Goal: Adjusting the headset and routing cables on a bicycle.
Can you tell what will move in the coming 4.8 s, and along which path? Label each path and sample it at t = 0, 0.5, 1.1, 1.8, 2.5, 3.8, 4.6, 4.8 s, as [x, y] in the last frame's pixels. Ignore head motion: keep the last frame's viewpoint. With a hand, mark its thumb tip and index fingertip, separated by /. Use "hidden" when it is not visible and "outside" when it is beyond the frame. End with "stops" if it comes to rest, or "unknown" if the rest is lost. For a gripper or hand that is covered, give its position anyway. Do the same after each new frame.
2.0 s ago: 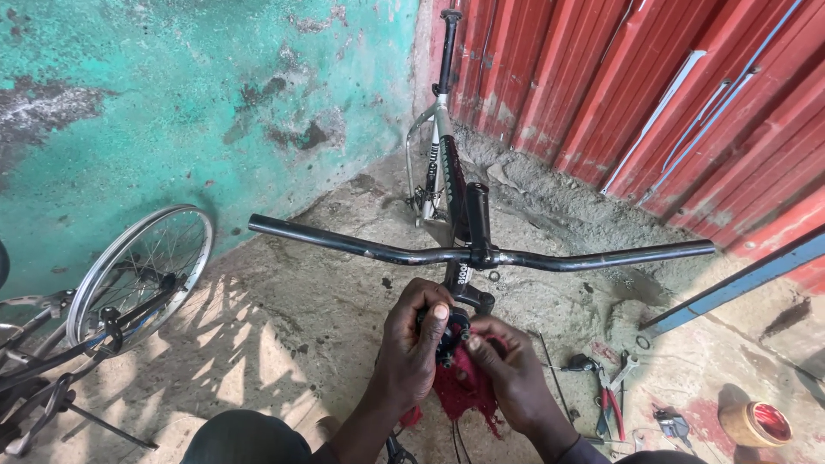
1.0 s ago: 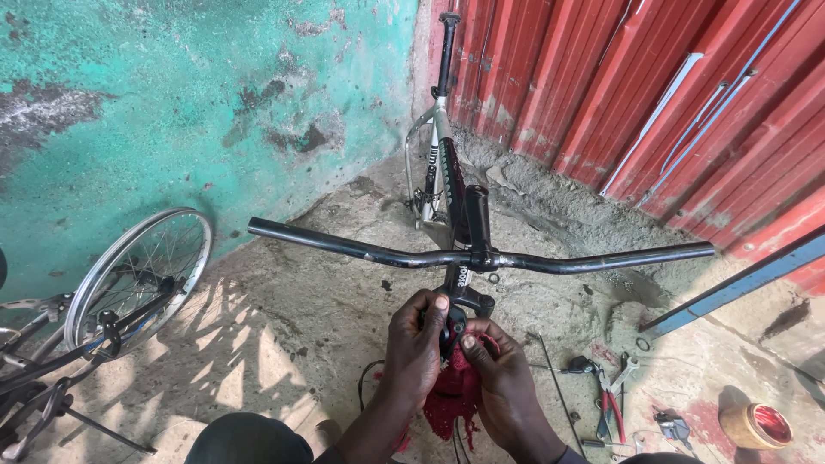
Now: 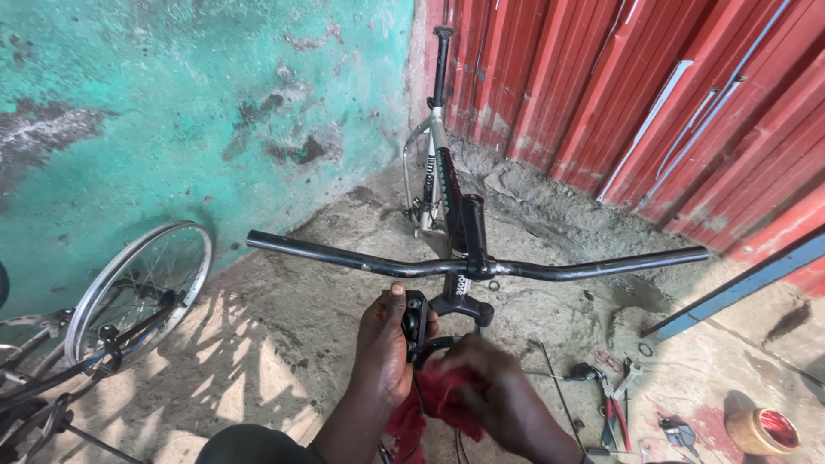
red cleaning rag: [438, 393] [438, 396] [446, 389] [449, 389] [467, 393] [450, 427] [459, 435] [445, 416]
black brake caliper with hose and lever: [414, 325] [424, 320] [436, 320] [437, 321] [452, 335] [416, 331] [413, 336] [406, 334]
left hand: [399, 283]/[410, 304] [399, 289]/[428, 301] [432, 295]/[432, 281] [433, 294]/[441, 278] [445, 311]/[460, 297] [386, 294]/[399, 294] [378, 305]/[398, 303] [374, 305]/[392, 302]
right hand: [448, 373]/[436, 375] [453, 357]/[441, 354] [455, 344]/[460, 344] [473, 330]/[470, 330] [467, 352]/[467, 355] [454, 366]/[447, 358] [442, 359]/[429, 342] [443, 364]/[426, 357]

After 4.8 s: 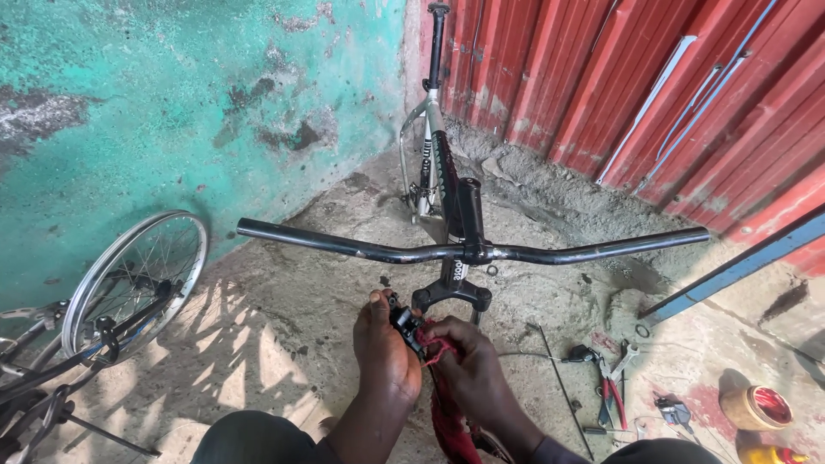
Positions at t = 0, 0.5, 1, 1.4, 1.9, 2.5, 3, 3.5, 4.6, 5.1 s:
red cleaning rag: [446, 406] [439, 435] outside [556, 387] [495, 290] [485, 288] [466, 314] stops
black brake caliper with hose and lever: [406, 325] [391, 340] [364, 334] [376, 352] [397, 353] [399, 343] [374, 350] [386, 361] [431, 377] [446, 390]
left hand: [373, 296]/[392, 293] [368, 296]/[383, 293] [337, 290]/[348, 288] [357, 306]/[373, 308] [388, 308]/[399, 315] [390, 299]/[400, 305] [325, 285]/[338, 284] [264, 298]/[273, 287] [456, 389]/[461, 424] [405, 339]/[385, 375]
right hand: [444, 354]/[426, 347] [450, 351]/[442, 345] outside/[432, 434] [544, 327]/[543, 314] [489, 317]/[490, 300] [429, 348]/[436, 326] outside/[408, 448] [484, 407]/[481, 405] [496, 381]/[477, 379] [519, 367]/[500, 372]

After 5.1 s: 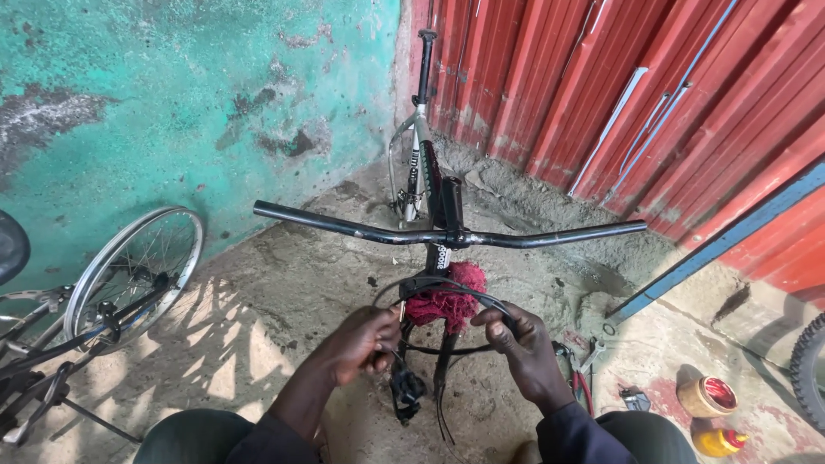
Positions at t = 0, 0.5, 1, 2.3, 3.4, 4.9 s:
black brake caliper with hose and lever: [432, 345] [437, 339] [439, 361] [417, 313] [431, 314] outside
left hand: [398, 307]/[380, 336] [425, 336]/[415, 301] [405, 359]/[419, 331] [389, 294]/[413, 316] [418, 320]/[429, 329] [782, 462]/[771, 456]
right hand: [492, 321]/[477, 330] [492, 318]/[472, 342] [537, 311]/[510, 333] [423, 364]/[433, 360] [426, 357]/[446, 334] outside

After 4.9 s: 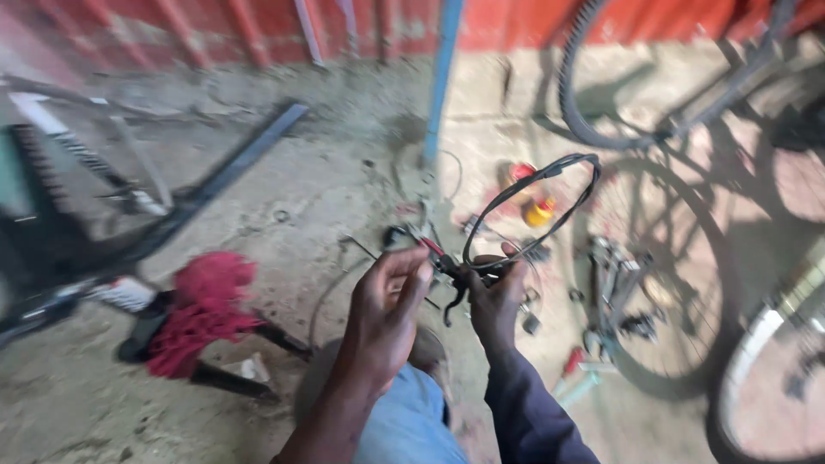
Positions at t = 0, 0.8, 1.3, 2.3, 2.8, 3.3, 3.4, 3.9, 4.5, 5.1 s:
red cleaning rag: [202, 312] [202, 312] [202, 312] [237, 291] [247, 222] [189, 240] [214, 302] [216, 306] [211, 361] [285, 375]
black brake caliper with hose and lever: [496, 245] [582, 406] hidden hidden hidden hidden hidden hidden hidden hidden
bicycle frame with fork and handlebar: [58, 251] [58, 251] [58, 251] [58, 251] [128, 230] [140, 224] [128, 229] [135, 225] [141, 227] [122, 221]
left hand: [420, 269]/[425, 255] [562, 366]/[563, 333] [379, 271]/[383, 263] outside outside outside outside outside outside outside
right hand: [466, 268]/[498, 251] [569, 401]/[605, 405] [427, 232]/[429, 230] [177, 247]/[179, 281] [159, 230]/[173, 252] [61, 310]/[83, 292] [88, 319]/[117, 300] [83, 372]/[78, 310] [95, 381]/[77, 373] [228, 383]/[239, 382]

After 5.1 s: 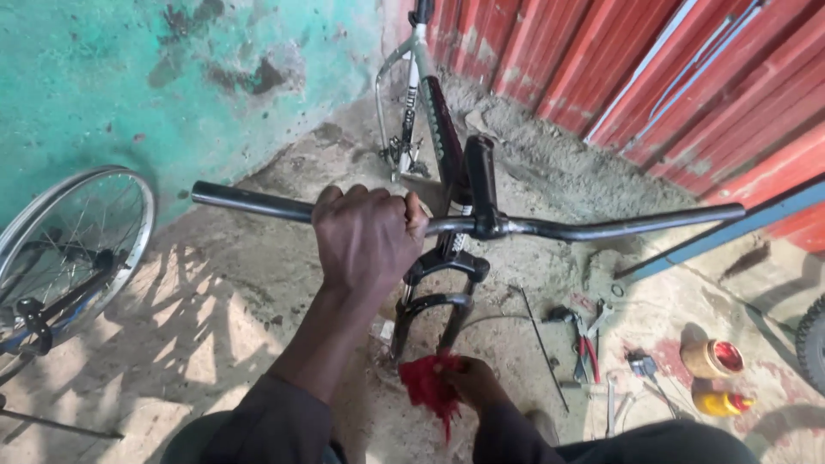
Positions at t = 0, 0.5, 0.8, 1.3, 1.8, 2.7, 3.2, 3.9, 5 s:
red cleaning rag: [429, 383] [449, 357] [435, 344] [458, 302] [419, 324] [413, 310] [387, 322] [425, 374] [472, 253]
bicycle frame with fork and handlebar: [464, 196] [455, 206] [450, 215] [455, 197] [465, 203] [463, 196] [457, 212] [462, 211] [471, 196]
left hand: [417, 192]/[401, 233] [415, 200]/[396, 240] [408, 205]/[398, 238] [410, 200]/[399, 230] [417, 196]/[403, 231] [417, 184]/[399, 230] [409, 202]/[393, 235] [413, 189]/[401, 223] [400, 181]/[392, 211]
right hand: [442, 366]/[440, 371] [467, 346]/[455, 343] [439, 341]/[437, 338] [455, 305]/[462, 299] [414, 355]/[414, 336] [383, 314]/[407, 304] [410, 307]/[398, 305] [436, 351]/[432, 360] [483, 243]/[476, 243]

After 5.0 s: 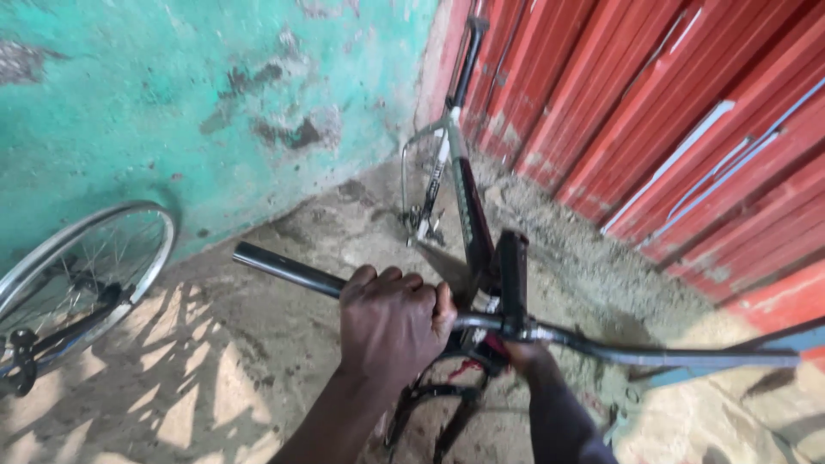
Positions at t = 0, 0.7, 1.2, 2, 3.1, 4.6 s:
red cleaning rag: [490, 348] [491, 359] [418, 238] [412, 258] [388, 226] outside
bicycle frame with fork and handlebar: [492, 284] [480, 281] [401, 253] [355, 261] [380, 250] [496, 303]
left hand: [437, 284]/[423, 310] [444, 287]/[423, 321] [418, 279]/[370, 304] [333, 270]/[312, 281] [391, 260]/[360, 272] [491, 429]/[469, 406]
right hand: [500, 334]/[492, 332] [502, 331]/[507, 313] [418, 253]/[426, 221] [382, 235]/[367, 245] [400, 224]/[381, 212] [524, 364]/[520, 344]

